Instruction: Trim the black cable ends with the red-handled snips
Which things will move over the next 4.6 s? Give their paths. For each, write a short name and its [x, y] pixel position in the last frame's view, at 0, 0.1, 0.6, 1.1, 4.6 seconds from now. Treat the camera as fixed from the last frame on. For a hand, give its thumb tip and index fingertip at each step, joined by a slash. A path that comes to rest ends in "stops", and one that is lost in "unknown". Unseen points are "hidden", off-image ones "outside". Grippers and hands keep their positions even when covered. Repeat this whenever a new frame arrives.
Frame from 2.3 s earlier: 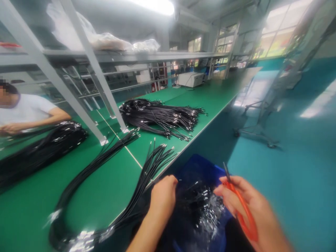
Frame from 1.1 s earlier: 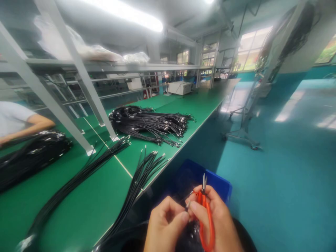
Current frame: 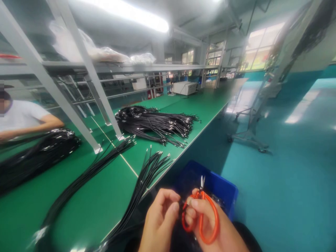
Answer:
red-handled snips: [201, 204] [201, 202] [202, 207] [202, 211] [206, 206]
left hand: [185, 203]/[182, 206] [190, 210]/[186, 213] [183, 204]/[178, 214] [182, 205]/[178, 215] [185, 206]/[189, 218]
right hand: [193, 197]/[193, 194] [193, 197]/[192, 195] [186, 198]/[194, 194] [184, 197]/[193, 195] [187, 198]/[196, 193]

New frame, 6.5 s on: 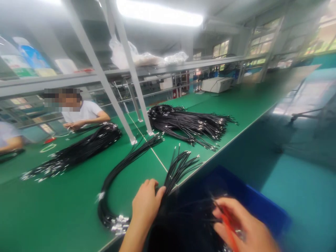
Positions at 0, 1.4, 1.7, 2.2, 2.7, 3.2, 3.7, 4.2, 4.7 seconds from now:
red-handled snips: [225, 219] [181, 216] [189, 228] [232, 207] [259, 227] [252, 220] [242, 215] [237, 215] [234, 217]
black cable: hidden hidden [166, 186] [189, 176] [221, 208] [224, 215] [221, 217] [219, 210] [219, 208]
left hand: [159, 187]/[158, 187] [157, 183]/[157, 185] [164, 185]/[163, 186] [180, 183]/[183, 177] [219, 210]/[222, 217] [227, 220]/[222, 230] [222, 219]/[219, 229] [219, 209]/[221, 220] [216, 205]/[213, 208]
right hand: [212, 218]/[211, 205] [184, 220]/[176, 213] [189, 229]/[185, 223] [221, 199]/[223, 191] [236, 218]/[241, 207] [229, 208]/[237, 200] [225, 206]/[228, 200] [224, 208]/[221, 202] [221, 208]/[220, 201]

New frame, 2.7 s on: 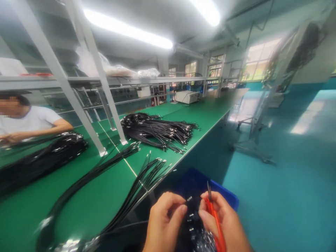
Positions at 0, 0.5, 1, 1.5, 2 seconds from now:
red-handled snips: [212, 210] [204, 204] [198, 202] [193, 203] [192, 205]
black cable: [185, 202] [186, 207] [184, 210] [181, 203] [181, 202]
left hand: [184, 205]/[186, 210] [188, 211]/[185, 221] [185, 211]/[184, 221] [181, 202]/[183, 212] [179, 199]/[178, 203]
right hand: [197, 208]/[201, 198] [188, 199]/[195, 192] [186, 198]/[190, 193] [184, 199]/[184, 196] [182, 200]/[183, 195]

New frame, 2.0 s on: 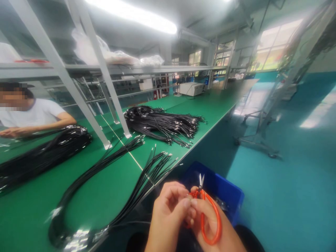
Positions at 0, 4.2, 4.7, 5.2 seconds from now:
red-handled snips: [202, 202] [216, 205] [208, 207] [205, 199]
black cable: [190, 198] [178, 219] [188, 201] [186, 199]
left hand: [188, 195]/[186, 199] [175, 226]/[178, 217] [189, 205]/[190, 212] [187, 202]/[186, 211]
right hand: [192, 197]/[191, 191] [200, 195]/[207, 186] [192, 197]/[199, 192] [189, 190]/[193, 185]

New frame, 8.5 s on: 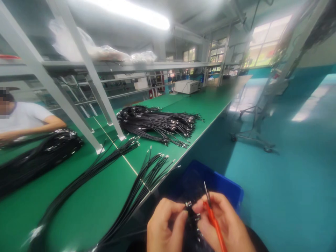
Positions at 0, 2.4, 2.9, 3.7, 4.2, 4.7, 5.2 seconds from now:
red-handled snips: [211, 211] hidden [219, 204] [216, 205] [223, 210] [216, 209] [211, 213]
black cable: [189, 207] [198, 217] hidden hidden hidden hidden hidden
black cable: hidden hidden hidden [138, 183] [201, 210] [197, 218] [196, 220]
left hand: [184, 209]/[188, 214] [190, 222]/[195, 227] [142, 198]/[143, 195] [139, 189]/[140, 186] [197, 212]/[203, 223] [200, 223]/[196, 231] [201, 222]/[195, 232]

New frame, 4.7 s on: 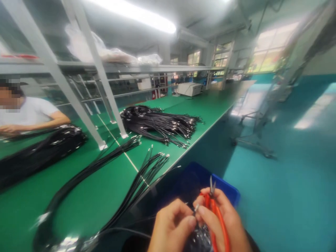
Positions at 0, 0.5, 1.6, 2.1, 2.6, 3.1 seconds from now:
red-handled snips: [212, 206] [207, 209] [205, 210] [204, 210] [202, 209] [202, 203]
black cable: [194, 213] [193, 214] [189, 211] [184, 205] stops
left hand: [197, 218]/[192, 225] [197, 216]/[191, 225] [188, 203]/[189, 214] [180, 201]/[180, 198] [176, 198]/[179, 204] [181, 206]/[183, 205]
right hand: [198, 203]/[205, 193] [195, 203]/[199, 197] [194, 230]/[197, 199] [193, 199]/[196, 197] [192, 201]/[196, 198] [190, 195]/[192, 193]

